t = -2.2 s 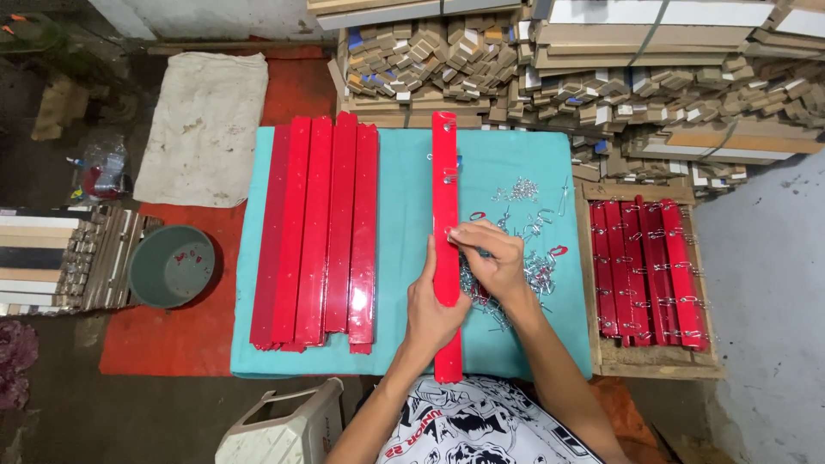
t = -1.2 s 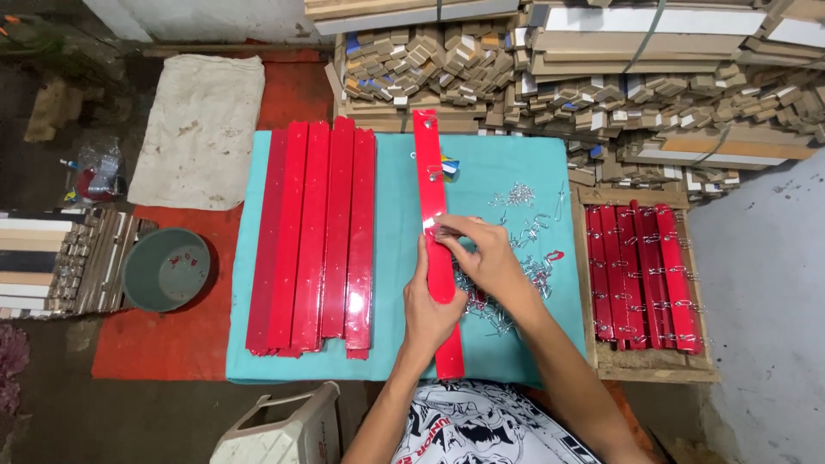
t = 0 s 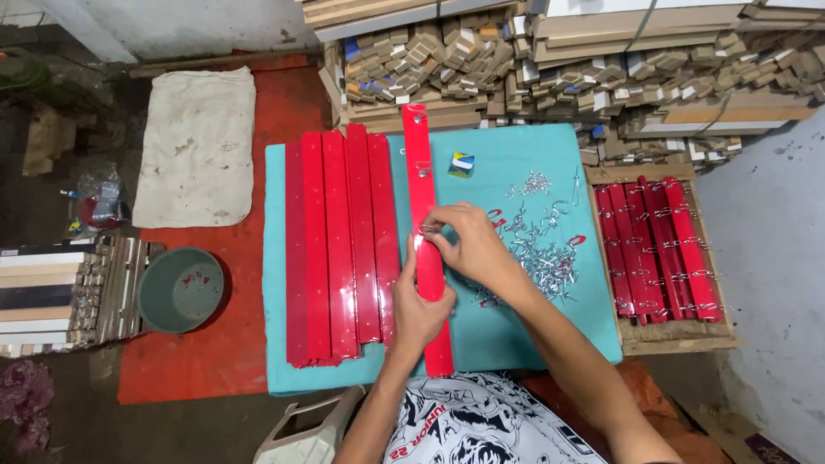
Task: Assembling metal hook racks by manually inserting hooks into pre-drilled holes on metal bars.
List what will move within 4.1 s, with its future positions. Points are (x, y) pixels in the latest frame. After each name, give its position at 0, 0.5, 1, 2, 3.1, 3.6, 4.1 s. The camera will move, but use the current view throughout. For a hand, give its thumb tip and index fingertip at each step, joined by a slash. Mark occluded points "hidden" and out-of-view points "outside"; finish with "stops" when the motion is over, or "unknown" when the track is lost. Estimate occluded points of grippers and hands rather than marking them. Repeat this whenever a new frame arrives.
red metal bar: (427, 240) (440, 263) (439, 270) (439, 263) (442, 268) stops
silver metal hook: (427, 229) (440, 262) (442, 271) (440, 264) (444, 271) stops
left hand: (449, 290)/(412, 239) (465, 313)/(425, 254) (458, 309)/(428, 255) (461, 301)/(427, 255) (431, 243)/(426, 211) (428, 253)/(431, 236) (431, 248)/(427, 210)
right hand: (427, 235)/(426, 232) (442, 266)/(435, 265) (441, 269)/(440, 273) (441, 267)/(442, 269) (446, 271)/(444, 276) (445, 271)/(447, 274) (450, 271)/(454, 277)

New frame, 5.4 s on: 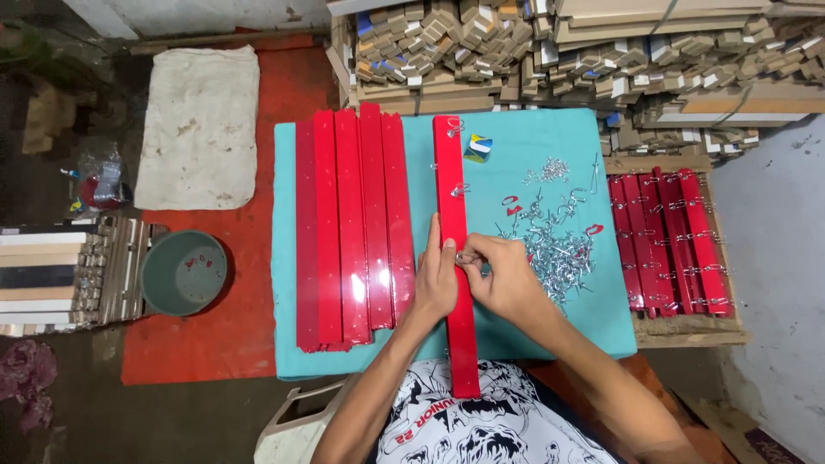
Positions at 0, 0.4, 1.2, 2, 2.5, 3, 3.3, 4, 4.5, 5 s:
red metal bar: (456, 258) (451, 258) (466, 246) (474, 251) (472, 252) (468, 247) (480, 248) (480, 213) (462, 197) (463, 189)
silver metal hook: (464, 259) (459, 260) (481, 250) (490, 256) (488, 256) (477, 251) (485, 251) (478, 211) (459, 195) (460, 185)
left hand: (447, 246)/(437, 217) (444, 243)/(434, 214) (446, 232)/(455, 211) (462, 243)/(470, 218) (461, 238)/(468, 220) (458, 235)/(462, 213) (462, 241)/(475, 227) (486, 269)/(465, 238) (477, 253)/(451, 222) (478, 264)/(455, 215)
right hand: (464, 263)/(468, 269) (462, 262)/(464, 267) (481, 250)/(477, 255) (491, 260)/(495, 264) (486, 259)/(490, 263) (501, 268)/(491, 223) (480, 221)/(478, 231) (521, 182)/(517, 195) (523, 228)/(511, 226) (525, 223)/(525, 220)

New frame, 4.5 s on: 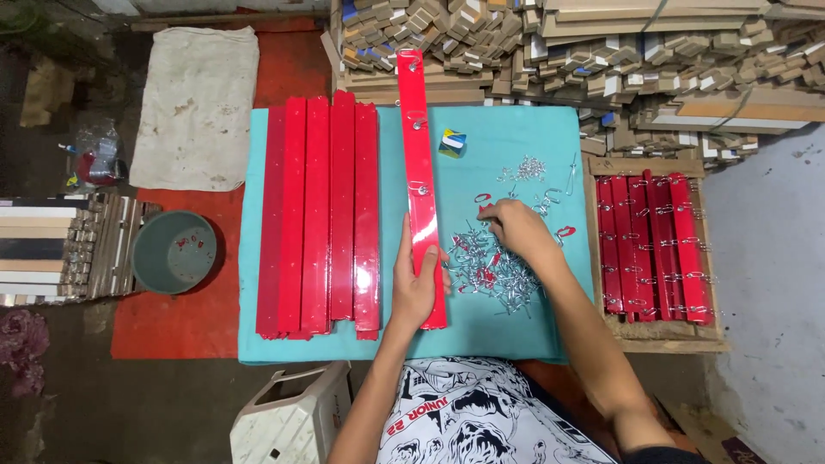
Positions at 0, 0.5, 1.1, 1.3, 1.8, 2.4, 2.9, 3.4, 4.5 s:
red metal bar: (421, 191) (423, 183) (422, 181) (432, 180) (427, 172) (428, 166) (429, 164) (416, 161) (378, 161)
silver metal hook: (419, 189) (421, 179) (421, 177) (432, 176) (426, 169) (428, 164) (429, 162) (416, 158) (380, 157)
silver metal hook: hidden hidden hidden (486, 215) (484, 210) (454, 215) (451, 218) (437, 217) (378, 224)
left hand: (433, 249)/(411, 216) (434, 259)/(416, 209) (439, 267)/(415, 217) (443, 267)/(419, 213) (448, 257)/(413, 199) (448, 248)/(411, 196) (448, 247)/(412, 196) (439, 244)/(403, 193) (397, 245)/(363, 190)
right hand: (493, 226)/(482, 222) (495, 220)/(495, 217) (493, 226)/(481, 217) (490, 228)/(491, 227) (481, 215)/(479, 206) (448, 226)/(453, 188) (442, 223)/(443, 199) (428, 222)/(430, 201) (376, 224)/(372, 222)

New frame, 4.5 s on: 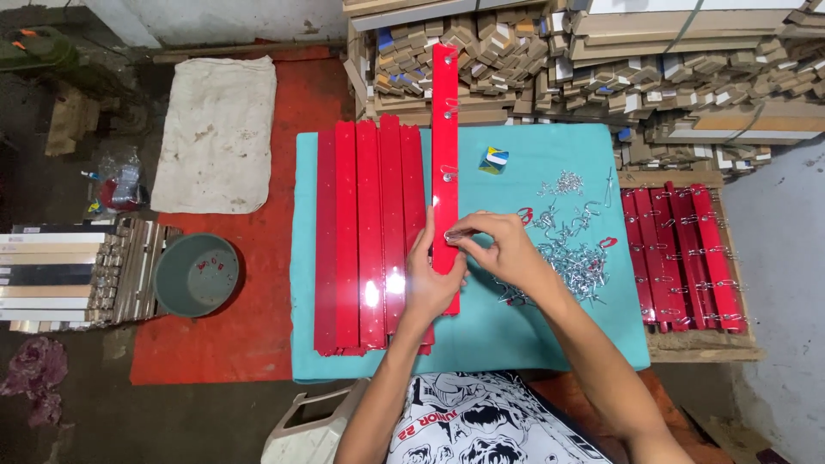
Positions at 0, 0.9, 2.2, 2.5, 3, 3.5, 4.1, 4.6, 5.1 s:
red metal bar: (445, 178) (453, 180) (473, 160) (473, 153) (470, 150) (472, 153) (467, 146) (470, 142) (475, 139)
silver metal hook: (447, 174) (453, 178) (474, 158) (473, 150) (470, 146) (473, 149) (468, 144) (472, 138) (476, 136)
silver metal hook: (452, 237) (451, 238) (460, 221) (457, 212) (457, 206) (458, 211) (455, 206) (459, 198) (465, 196)
silver metal hook: hidden hidden hidden hidden hidden hidden (515, 218) (499, 219) (465, 242)
right hand: (450, 238)/(446, 236) (459, 244)/(458, 204) (467, 188)/(465, 187) (468, 180)/(467, 182) (468, 174)/(465, 179) (516, 209)/(521, 220) (513, 230)/(514, 229) (500, 231)/(502, 210) (468, 247)/(462, 236)

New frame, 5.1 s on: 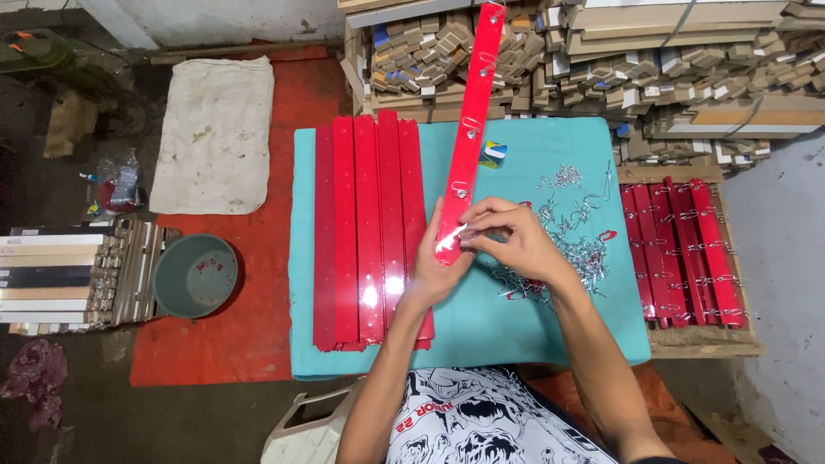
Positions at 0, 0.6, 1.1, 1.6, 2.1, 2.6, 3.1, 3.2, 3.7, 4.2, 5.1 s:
red metal bar: (469, 134) (464, 133) (462, 131) (458, 140) (463, 136) (438, 150) (430, 178) (437, 187) (449, 211) (426, 215) (564, 235)
silver metal hook: (470, 130) (465, 129) (463, 128) (459, 137) (465, 135) (439, 151) (428, 178) (436, 187) (453, 208) (428, 210) (576, 239)
silver metal hook: (460, 191) (458, 189) (457, 188) (453, 195) (453, 198) (434, 212) (420, 240) (425, 249) (416, 255) (364, 216) (631, 279)
silver metal hook: (460, 237) (452, 241) (447, 241) (442, 252) (440, 258) (427, 269) (410, 301) (411, 308) (378, 301) (304, 222) (689, 317)
left hand: (476, 253)/(439, 194) (474, 250)/(439, 190) (469, 250)/(433, 189) (470, 257)/(430, 196) (459, 264)/(431, 195) (445, 273)/(410, 209) (437, 305)/(404, 249) (440, 314)/(411, 256) (394, 312)/(363, 249) (326, 243)/(269, 208) (554, 219)/(517, 203)
right hand: (464, 242)/(458, 231) (456, 238)/(456, 221) (447, 245)/(445, 239) (445, 255)/(440, 252) (440, 262)/(430, 251) (429, 273)/(420, 264) (489, 152)/(483, 142) (495, 127)/(483, 122) (527, 121)/(517, 129) (557, 210)/(545, 192) (698, 326)/(691, 296)

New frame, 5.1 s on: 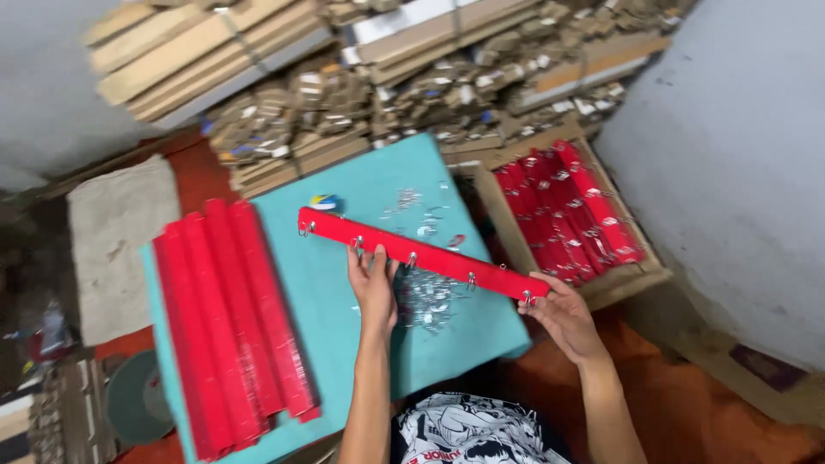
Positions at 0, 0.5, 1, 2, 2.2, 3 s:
red metal bar: (415, 254) (564, 204) (540, 231) (527, 223) stops
silver metal hook: (411, 260) (573, 200) hidden hidden hidden hidden
silver metal hook: (470, 280) (603, 242) (564, 253) hidden hidden hidden
silver metal hook: (527, 298) (636, 281) (586, 284) hidden hidden hidden
left hand: (381, 251)/(353, 244) (555, 177)/(533, 171) (539, 206)/(524, 206) (537, 222)/(515, 216) (554, 207)/(533, 202) (230, 297)/(211, 280)
right hand: (539, 302)/(532, 273) (640, 282)/(637, 273) (587, 285)/(588, 279) (570, 280)/(573, 278) (574, 263)/(582, 260) (291, 280)/(291, 268)

